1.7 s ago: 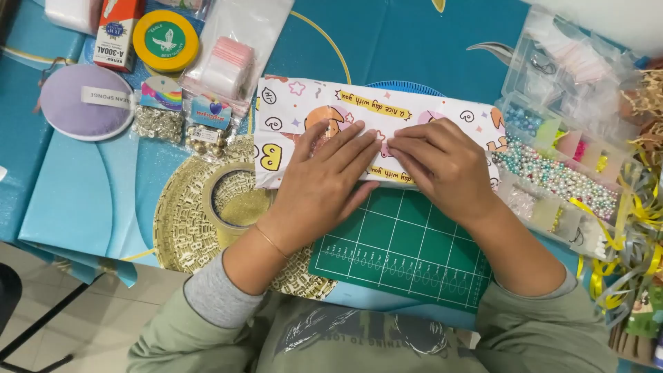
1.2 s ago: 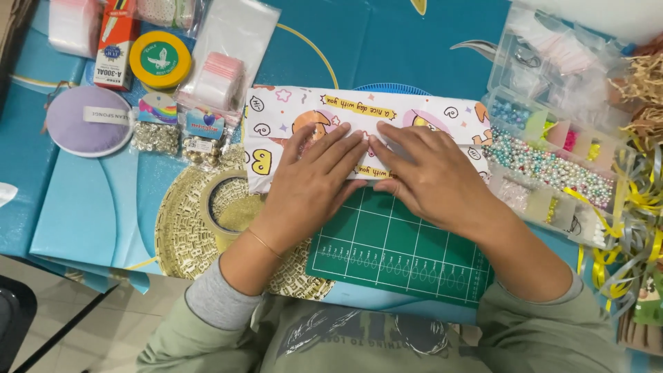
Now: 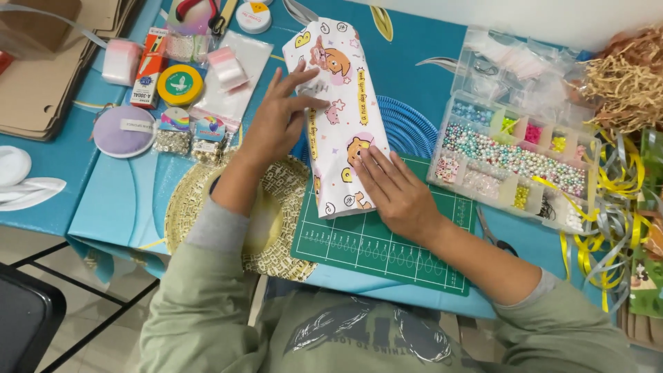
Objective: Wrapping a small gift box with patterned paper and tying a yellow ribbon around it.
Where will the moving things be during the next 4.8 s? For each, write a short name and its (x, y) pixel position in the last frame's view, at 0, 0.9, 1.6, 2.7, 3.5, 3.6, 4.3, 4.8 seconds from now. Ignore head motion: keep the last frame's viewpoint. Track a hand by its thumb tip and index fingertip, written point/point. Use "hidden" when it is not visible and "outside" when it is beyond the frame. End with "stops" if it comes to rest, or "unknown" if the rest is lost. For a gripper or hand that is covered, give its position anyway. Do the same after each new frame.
gift box in patterned wrapping paper: (340, 119) (342, 119) (344, 115) (339, 101) stops
left hand: (296, 105)/(327, 106) (338, 178)/(315, 143) (333, 187)/(316, 185) (342, 179)/(352, 140) (343, 177)/(342, 171) (346, 176)/(345, 171) (322, 154)/(324, 130) (331, 138)/(333, 131)
right hand: (372, 187)/(351, 166) (393, 155)/(377, 144) (393, 177)/(398, 167) (367, 151)/(376, 132) (369, 148)/(372, 131) (369, 148)/(372, 132) (365, 148)/(368, 127) (362, 143)/(366, 128)

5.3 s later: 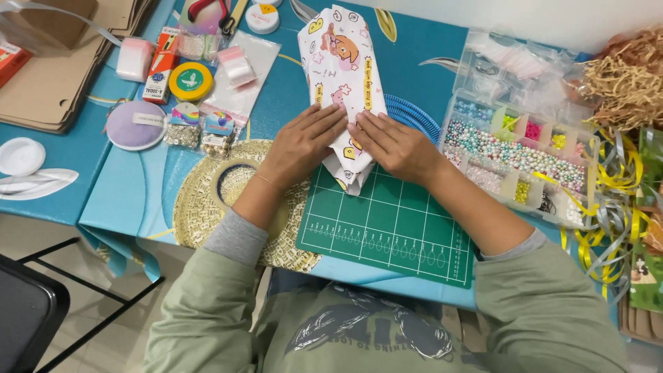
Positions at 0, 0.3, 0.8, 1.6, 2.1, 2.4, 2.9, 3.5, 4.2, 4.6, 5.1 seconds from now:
left hand: (339, 138)/(352, 119) (347, 143)/(355, 107) (350, 141)/(364, 112) (337, 167)/(363, 116) (350, 148)/(365, 117) (351, 152)/(365, 117) (350, 151)/(368, 116) (348, 156)/(341, 153) (351, 140)/(340, 139) (352, 135)/(346, 137) (337, 160)/(341, 153)
right hand: (364, 147)/(350, 129) (360, 153)/(348, 134) (357, 165)/(341, 149) (362, 179)/(353, 173) (357, 189)/(350, 164) (358, 187)/(358, 180) (362, 161)/(366, 158) (362, 146)/(365, 146) (365, 137)/(367, 136) (357, 144)/(358, 130) (364, 156)/(364, 153)

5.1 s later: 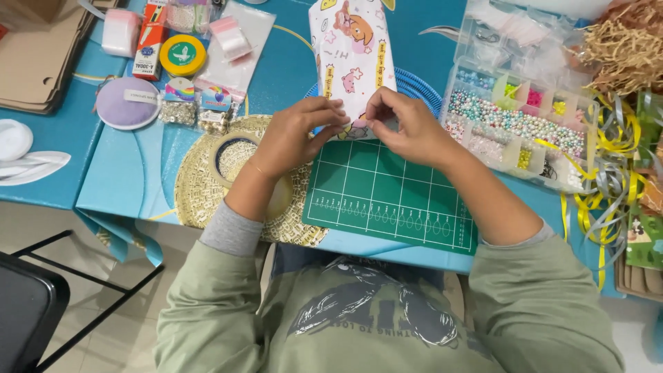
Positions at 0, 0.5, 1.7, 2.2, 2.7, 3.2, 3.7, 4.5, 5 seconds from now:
gift box in patterned wrapping paper: (354, 67) (354, 72) (365, 116) (367, 121) (366, 111) (352, 83) (353, 79) (351, 75) (355, 62)
small piece of clear tape: hidden hidden hidden (368, 242) (393, 132) (362, 115) (359, 119) (358, 114) hidden
left hand: (341, 131)/(345, 123) (363, 120)/(361, 115) (359, 122)/(358, 115) (360, 124)/(358, 117) (358, 119)/(357, 118) (359, 124)/(356, 119) (358, 124)/(351, 120) (356, 122)/(343, 121) (346, 131)/(335, 118)
right hand: (369, 125)/(369, 121) (368, 114)/(364, 116) (344, 244)/(343, 237) (369, 240)/(368, 242) (400, 136)/(400, 134) (364, 108)/(367, 105) (360, 116)/(364, 106) (355, 106)/(371, 85) outside

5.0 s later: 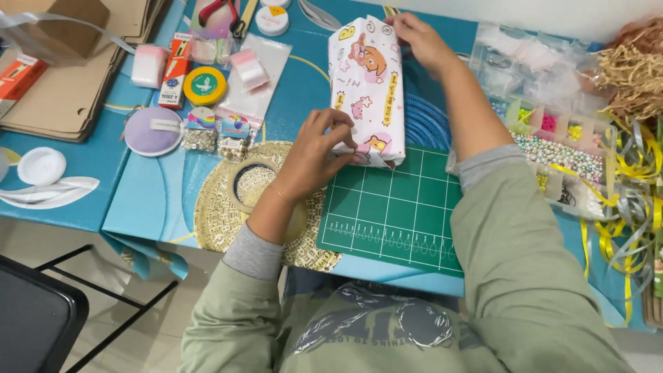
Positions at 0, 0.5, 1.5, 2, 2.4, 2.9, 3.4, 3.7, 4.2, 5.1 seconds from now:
gift box in patterned wrapping paper: (367, 91) (364, 123) (368, 181) (364, 180) (372, 175) (383, 153) stops
roll of clear tape: (256, 184) (256, 184) (256, 184) (256, 184) (256, 184) (256, 184) (304, 210) (345, 257) (359, 297) (361, 304)
left hand: (358, 158)/(348, 146) (277, 126)/(274, 119) (346, 237)/(321, 174) (333, 228)/(331, 199) (345, 231)/(363, 203) (322, 216)/(288, 183) (307, 247)/(301, 239) (334, 298)/(333, 284) (333, 322)/(338, 305) (348, 341)/(347, 321)
right hand: (395, 23)/(385, 27) (429, 133)/(428, 136) (420, 231)/(423, 179) (413, 247)/(408, 209) (400, 219)/(416, 189) (418, 242)/(448, 195) (417, 262)/(436, 240) (402, 279)/(404, 259) (384, 289)/(380, 267) (399, 290)/(392, 279)

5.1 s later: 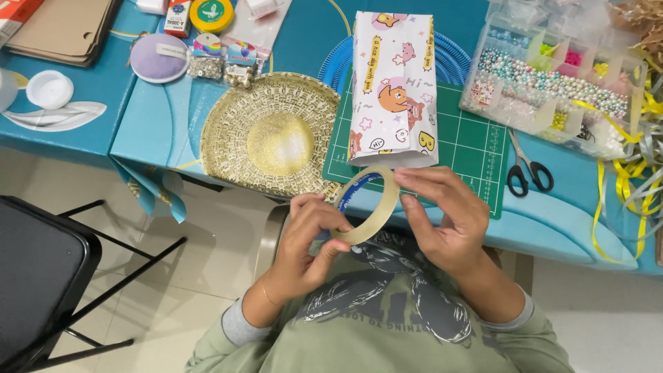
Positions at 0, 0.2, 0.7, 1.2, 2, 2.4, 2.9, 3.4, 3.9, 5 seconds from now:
roll of clear tape: (365, 204) (362, 208) (369, 266) (385, 252) (386, 249) (386, 250) (385, 248) (384, 254) (255, 120) (263, 107)
black-handled scissors: (525, 166) (525, 166) (525, 166) (525, 166) (546, 161) (445, 253) (428, 238) (425, 239) (533, 163) (526, 161)
left hand: (350, 245)/(351, 230) (356, 253)/(353, 237) (376, 293)/(365, 295) (396, 265)/(396, 276) (392, 267)/(391, 278) (392, 267)/(392, 277) (391, 265)/(392, 280) (386, 277)/(381, 290) (268, 149)/(265, 144) (374, 148)/(386, 115)
right hand: (405, 193)/(398, 181) (400, 199)/(394, 188) (402, 229)/(400, 228) (401, 206)/(403, 191) (552, 181)/(558, 160) (445, 267)/(438, 254) (432, 251)/(428, 240) (437, 254)/(426, 238) (531, 182)/(546, 165) (401, 159)/(392, 133)

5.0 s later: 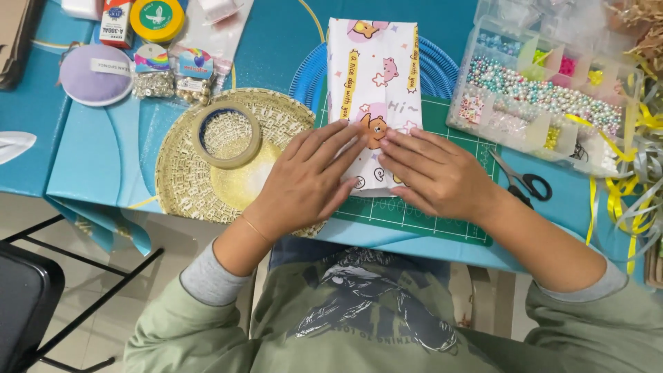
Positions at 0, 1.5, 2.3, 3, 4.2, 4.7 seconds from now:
gift box in patterned wrapping paper: (374, 106) (373, 105) (377, 115) (379, 97) (381, 92) (382, 88)
left hand: (358, 179)/(370, 141) (352, 174)/(375, 147) (343, 199)/(334, 156) (345, 127)/(357, 77) (368, 137)/(373, 74) (368, 134)/(371, 78)
right hand: (388, 190)/(377, 160) (387, 166)/(383, 124) (432, 148)/(439, 125) (416, 131)/(412, 95) (432, 133)/(429, 97) (393, 171)/(363, 158)

